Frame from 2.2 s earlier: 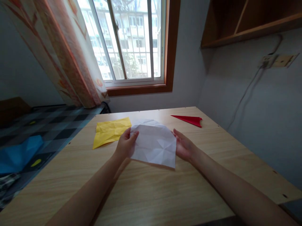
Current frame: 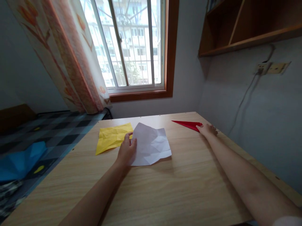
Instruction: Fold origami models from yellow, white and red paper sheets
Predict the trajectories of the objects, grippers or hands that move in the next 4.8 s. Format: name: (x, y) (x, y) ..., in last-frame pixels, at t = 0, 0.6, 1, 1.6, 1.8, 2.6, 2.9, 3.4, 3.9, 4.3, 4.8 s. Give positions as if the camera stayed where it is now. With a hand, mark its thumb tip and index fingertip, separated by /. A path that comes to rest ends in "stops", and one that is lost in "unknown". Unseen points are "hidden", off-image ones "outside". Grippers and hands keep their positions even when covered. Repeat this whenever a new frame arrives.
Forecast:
white creased paper sheet: (150, 144) (154, 143) (145, 134) stops
red paper sheet: (190, 126) (178, 120) (161, 138) (155, 141) (155, 142) (156, 148) (159, 146) (163, 149) (167, 151) (167, 158) (167, 160)
left hand: (136, 138)/(134, 134) (159, 160)/(157, 147) (146, 136)/(157, 137) (156, 148)/(155, 138) (149, 142)/(147, 132) (144, 138)/(146, 134) (149, 142)/(152, 137) (147, 140)/(149, 137) (150, 145)/(151, 139) (154, 145)/(150, 142) (154, 146)/(151, 141)
right hand: (197, 126)/(201, 126) (185, 124)/(185, 124) (172, 148)/(165, 148) (169, 154)/(163, 152) (171, 152)/(165, 150) (167, 154)/(166, 143) (169, 150)/(170, 130) (176, 137)/(174, 130) (178, 136)/(176, 131) (175, 142)/(171, 135) (173, 140)/(170, 137)

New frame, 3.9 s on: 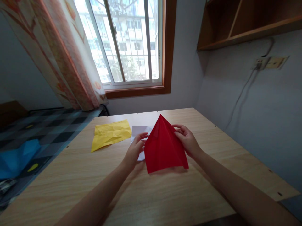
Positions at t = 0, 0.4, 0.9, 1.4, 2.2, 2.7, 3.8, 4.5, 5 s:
red paper sheet: (164, 148) (163, 154) (164, 156) (161, 153) (158, 160) (162, 160) (169, 170) (171, 171) (166, 177)
left hand: (146, 142)/(148, 135) (150, 142)/(146, 138) (150, 142)/(147, 137) (142, 135)/(140, 138) (137, 134)/(137, 136) (138, 134)/(138, 136) (155, 138)/(153, 134) (158, 138)/(155, 141) (155, 137)/(149, 147)
right hand: (174, 132)/(172, 127) (172, 138)/(167, 131) (170, 136)/(166, 133) (171, 135)/(173, 139) (174, 131)/(173, 134) (177, 128)/(177, 133) (175, 133)/(172, 135) (177, 127)/(174, 132) (170, 139)/(168, 137)

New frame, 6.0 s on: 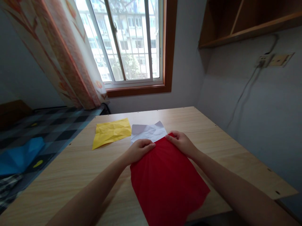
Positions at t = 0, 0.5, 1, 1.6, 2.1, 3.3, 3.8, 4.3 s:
red paper sheet: (167, 179) (162, 170) (163, 169) (165, 176) (168, 161) (160, 145) (132, 128) (113, 134)
left hand: (156, 144)/(151, 152) (150, 137)/(145, 145) (152, 141)/(145, 145) (156, 146)/(149, 149) (150, 142)/(147, 137) (143, 130)/(143, 137) (115, 124)/(119, 126) (98, 127)/(90, 123)
right hand: (166, 136)/(167, 141) (166, 148)/(163, 145) (167, 136)/(168, 145) (167, 142)/(164, 140) (175, 126)/(172, 129) (179, 122)/(174, 124) (179, 124)/(175, 125) (175, 127)/(173, 128)

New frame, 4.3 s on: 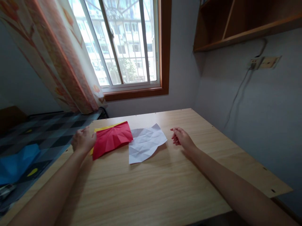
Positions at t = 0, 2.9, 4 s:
white creased paper sheet: (146, 143) (161, 147) (161, 149)
left hand: (96, 132)/(88, 127) (147, 150)/(145, 147) (147, 150)/(144, 146)

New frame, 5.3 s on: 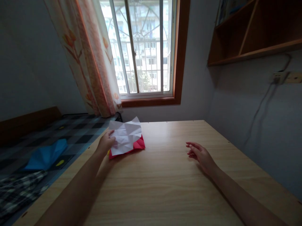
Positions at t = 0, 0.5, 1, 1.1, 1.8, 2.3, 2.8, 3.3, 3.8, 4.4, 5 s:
white creased paper sheet: (126, 136) (125, 141) (125, 141) (125, 141) (125, 141) (125, 141) (125, 141) (125, 141) (125, 139) (123, 138) (162, 137)
left hand: (115, 138)/(115, 130) (153, 161)/(164, 148) (130, 224)/(144, 207) (149, 146)/(157, 136) (165, 156)/(163, 147) (165, 157)/(163, 147) (164, 156)/(162, 148) (146, 142)/(146, 133) (136, 147)/(133, 139) (127, 144)/(131, 137) (158, 161)/(168, 149)
right hand: (189, 146)/(187, 143) (190, 148)/(187, 145) (191, 144)/(188, 147) (194, 142)/(191, 153) (174, 156)/(176, 146) unknown

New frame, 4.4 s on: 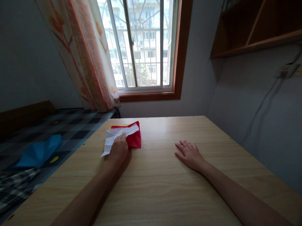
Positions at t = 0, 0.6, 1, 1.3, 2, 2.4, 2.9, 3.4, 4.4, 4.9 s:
white creased paper sheet: (118, 135) (164, 136) (177, 142) (172, 144) (173, 146) (174, 151) (175, 158) (176, 154) (173, 156) (171, 159)
left hand: (124, 141)/(128, 133) (157, 159)/(168, 147) (162, 148)/(161, 136) (154, 140)/(156, 138) (155, 146)/(156, 142) (154, 146)/(153, 145) (154, 139)/(156, 138) (163, 154)/(163, 144) (157, 156)/(162, 144) (163, 148)/(162, 151)
right hand: (176, 153)/(176, 145) (186, 135)/(173, 138) (183, 144)/(181, 138) (183, 144)/(181, 140) (185, 147)/(181, 141) (187, 147)/(187, 144) (188, 149)/(188, 149) (192, 133)/(183, 133) (183, 143)/(183, 141) (182, 143)/(182, 140)

